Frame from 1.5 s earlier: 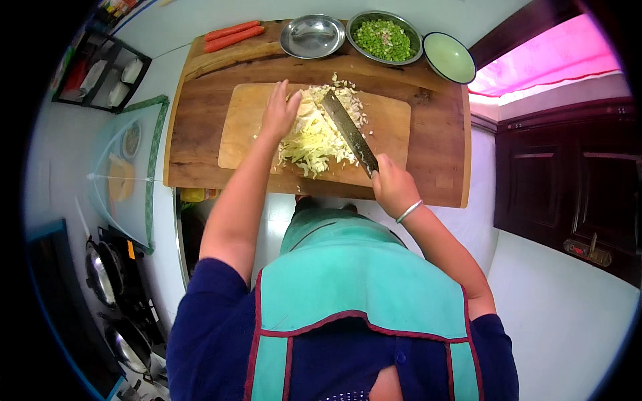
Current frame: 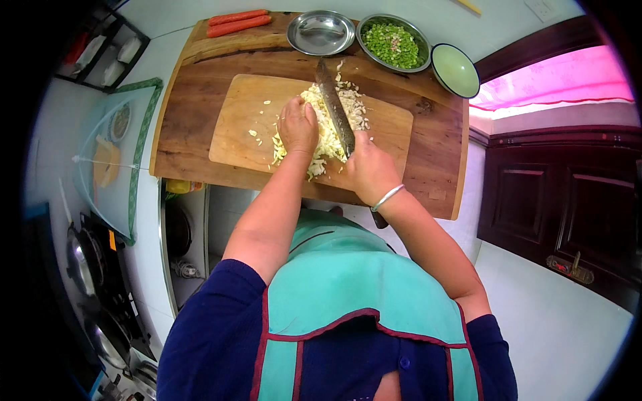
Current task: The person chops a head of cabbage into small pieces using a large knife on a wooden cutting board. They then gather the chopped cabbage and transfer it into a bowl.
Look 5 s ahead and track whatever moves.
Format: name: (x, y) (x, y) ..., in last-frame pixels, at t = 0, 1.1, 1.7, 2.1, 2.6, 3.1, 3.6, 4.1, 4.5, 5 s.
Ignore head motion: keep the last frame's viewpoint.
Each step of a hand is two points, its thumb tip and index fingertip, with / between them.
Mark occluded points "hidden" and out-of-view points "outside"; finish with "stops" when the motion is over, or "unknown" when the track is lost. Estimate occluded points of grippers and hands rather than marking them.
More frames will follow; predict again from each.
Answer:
large cleaver with wooden handle: (338, 115) (329, 121) (329, 119) (324, 124) (323, 122) (321, 124) (326, 128) (326, 123) (322, 129) (327, 122)
right hand: (353, 158)/(359, 144) (350, 160)/(354, 150) (344, 158)/(349, 148) (344, 162)/(347, 154) (343, 163)/(349, 155) (336, 158)/(342, 151) (345, 168)/(350, 159) (340, 161)/(345, 150) (339, 172)/(344, 163) (339, 162)/(344, 150)

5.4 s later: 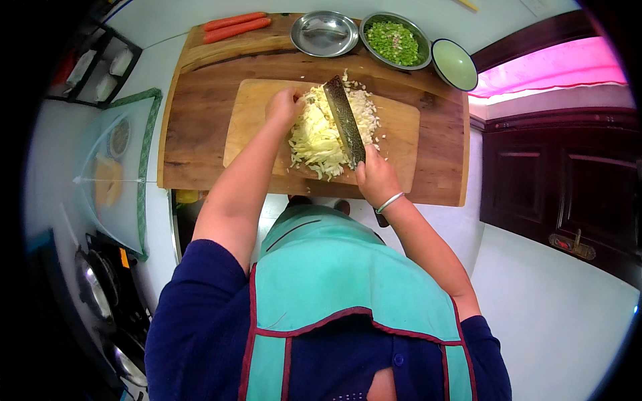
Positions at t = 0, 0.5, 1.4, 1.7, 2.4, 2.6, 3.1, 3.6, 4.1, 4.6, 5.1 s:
large cleaver with wooden handle: (347, 125) (337, 132) (333, 123) (330, 132) (341, 118) (342, 123) (327, 129) (324, 127) (321, 123) (326, 123) (318, 126)
left hand: (303, 104)/(299, 99) (310, 109)/(302, 105) (311, 112)/(308, 111) (311, 114)/(307, 113) (338, 172)/(325, 121) (328, 159)/(313, 116) (308, 114)/(299, 105) (313, 116)/(308, 113) (309, 110)/(305, 109) (308, 113)/(306, 113) (311, 117)/(306, 115)
right hand: (361, 164)/(364, 151) (359, 171)/(362, 159) (354, 161)/(356, 152) (354, 170)/(356, 164) (360, 151)/(363, 141) (362, 158)/(364, 147) (348, 170)/(352, 161) (347, 165)/(349, 158) (346, 162)/(348, 153) (341, 159)/(344, 153) (339, 165)/(341, 156)

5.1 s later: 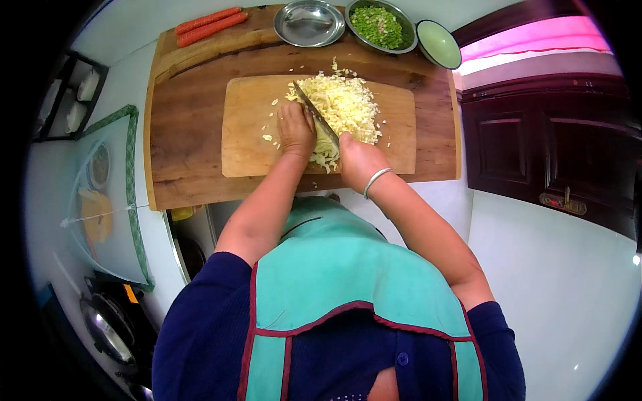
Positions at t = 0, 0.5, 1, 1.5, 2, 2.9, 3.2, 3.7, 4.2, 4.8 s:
large cleaver with wooden handle: (320, 118) (317, 118) (325, 117) (316, 121) (317, 118) (321, 112) (324, 105) (331, 104) (305, 118) (303, 121)
left hand: (307, 110)/(302, 109) (302, 106)/(298, 105) (304, 111)/(300, 109) (303, 115)/(301, 112) (284, 99)/(283, 97) (308, 146)/(307, 136) (324, 159)/(326, 149) (331, 162)/(331, 157) (305, 144)/(300, 128) (304, 145)/(297, 130)
right hand: (347, 156)/(347, 147) (349, 154)/(349, 147) (345, 149)/(345, 143) (341, 155)/(342, 148) (341, 153)/(343, 146) (342, 148)/(345, 141) (348, 142)/(351, 134) (352, 141)/(358, 130) (337, 151)/(339, 143) (336, 156)/(336, 147)

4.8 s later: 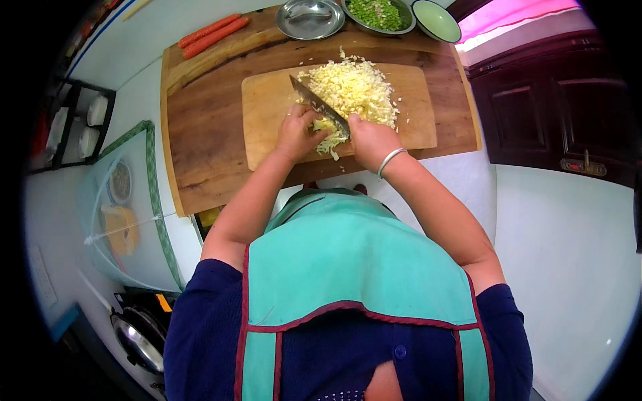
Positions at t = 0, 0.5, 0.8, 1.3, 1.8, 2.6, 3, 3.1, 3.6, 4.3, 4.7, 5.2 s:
large cleaver with wooden handle: (323, 108) (324, 104) (322, 112) (326, 104) (321, 115) (321, 115) (319, 115) (321, 110) (307, 124) (300, 128) (296, 130) (300, 116)
left hand: (326, 132)/(318, 118) (332, 142)/(325, 129) (328, 137)/(323, 127) (333, 148)/(326, 132) (325, 137)/(319, 132) (322, 143)/(320, 137) (321, 141)/(319, 137) (318, 141)/(316, 138) (305, 145)/(306, 142) (289, 149)/(289, 146) (283, 149)/(283, 145) (280, 146)/(280, 143)
right hand: (360, 137)/(359, 129) (359, 134)/(358, 125) (358, 136)/(358, 129) (358, 133)/(359, 125) (355, 142)/(353, 134) (350, 142)/(350, 135) (346, 141)/(348, 134) (346, 139)/(347, 132) (348, 137)/(344, 131) (344, 143)/(340, 136) (337, 145)/(333, 140) (333, 135)/(332, 131)

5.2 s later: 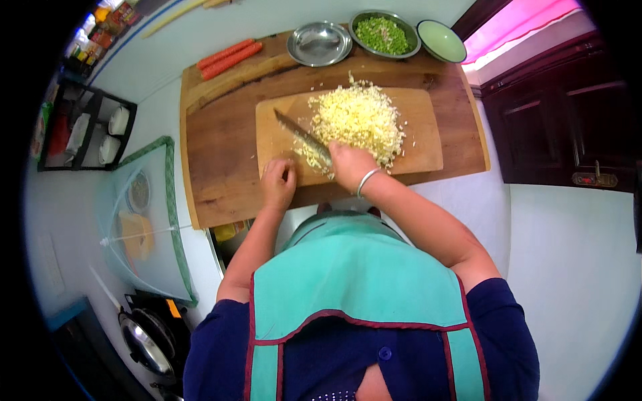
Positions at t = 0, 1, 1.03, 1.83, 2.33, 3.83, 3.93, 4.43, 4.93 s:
large cleaver with wooden handle: (307, 140) (399, 136) (402, 138) (418, 134) (420, 131) (431, 138) (435, 147) (377, 153) (386, 158)
left hand: (291, 168)/(290, 165) (311, 82)/(350, 78) (315, 80)/(348, 76) (328, 137)/(316, 128) (391, 107)/(380, 93) (351, 157)/(328, 127) (364, 164)/(343, 130) (389, 154)/(369, 119) unknown
right hand: (340, 158)/(339, 154) (401, 147)/(400, 161) (406, 148)/(406, 160) (418, 147)/(424, 147) (440, 85)/(441, 77) (432, 178)/(436, 179) (432, 187)/(435, 188) (370, 193)/(378, 189) (376, 195)/(382, 192)

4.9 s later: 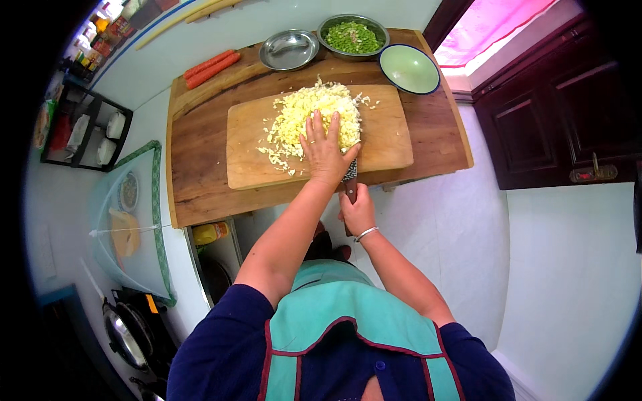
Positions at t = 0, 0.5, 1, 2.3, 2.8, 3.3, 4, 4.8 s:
large cleaver with wooden handle: (343, 150) (374, 139) (416, 83) (400, 129) (351, 99) (367, 101) (323, 141) (382, 134)
chopped pale cabbage: (315, 121) (341, 116) (409, 66) (309, 114) (310, 117) (311, 125) (304, 120) (375, 112)
right hand: (341, 193)/(348, 190) (364, 184)/(371, 182) (403, 120)/(408, 124) (401, 171)/(407, 174) (379, 142)/(386, 140) (395, 151)/(401, 145) (330, 187)/(340, 184) (371, 181)/(377, 182)

